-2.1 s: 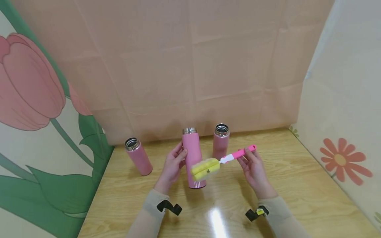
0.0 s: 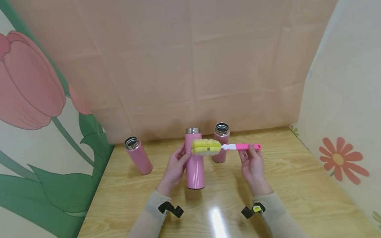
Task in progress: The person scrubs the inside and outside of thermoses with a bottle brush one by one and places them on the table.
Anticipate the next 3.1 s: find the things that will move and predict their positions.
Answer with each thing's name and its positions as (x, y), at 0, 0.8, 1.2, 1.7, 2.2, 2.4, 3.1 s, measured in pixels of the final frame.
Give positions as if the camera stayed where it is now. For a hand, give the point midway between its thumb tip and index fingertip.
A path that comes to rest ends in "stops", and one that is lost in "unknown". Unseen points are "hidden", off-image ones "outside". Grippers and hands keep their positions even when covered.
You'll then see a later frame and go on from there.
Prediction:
pink thermos: (195, 159) (193, 159) (194, 160) (193, 160) (193, 157) (192, 155) (189, 153)
bottle brush with yellow sponge and pink handle: (227, 147) (223, 159) (224, 150) (226, 144) (224, 144) (223, 148) (222, 163)
right hand: (258, 144) (252, 150) (255, 147) (257, 142) (256, 141) (255, 144) (252, 150)

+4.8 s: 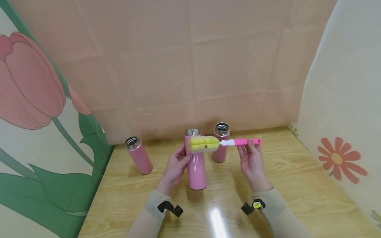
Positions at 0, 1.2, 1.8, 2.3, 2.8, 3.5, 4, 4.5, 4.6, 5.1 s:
pink thermos: (195, 160) (191, 153) (187, 148) (186, 146) (184, 146) (185, 146) (182, 148) (192, 146) (194, 144) (200, 145)
bottle brush with yellow sponge and pink handle: (226, 143) (224, 163) (225, 167) (224, 166) (224, 165) (225, 165) (242, 159) (254, 158) stops
left hand: (198, 148) (192, 142) (187, 137) (186, 136) (184, 135) (182, 135) (183, 139) (194, 140) (196, 139) (203, 142)
right hand: (258, 139) (253, 149) (253, 152) (255, 154) (256, 155) (257, 154) (278, 151) (291, 152) stops

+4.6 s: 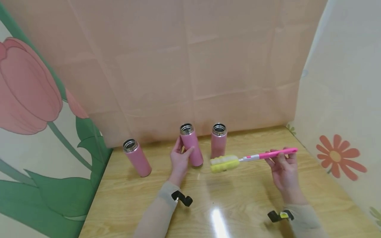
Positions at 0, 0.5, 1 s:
left hand: (194, 140) (201, 143) (202, 143)

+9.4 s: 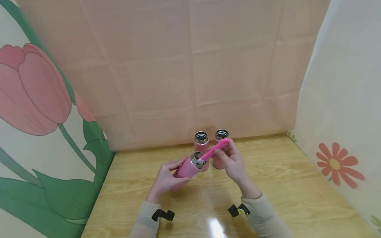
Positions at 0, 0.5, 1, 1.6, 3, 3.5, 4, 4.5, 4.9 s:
bottle brush with yellow sponge and pink handle: (201, 160) (208, 156) (210, 156) (216, 152) (198, 165) (198, 162) (206, 156) (213, 153) (213, 152)
right hand: (223, 147) (235, 141) (238, 141) (245, 139) (214, 158) (215, 152) (232, 141) (240, 139) (239, 137)

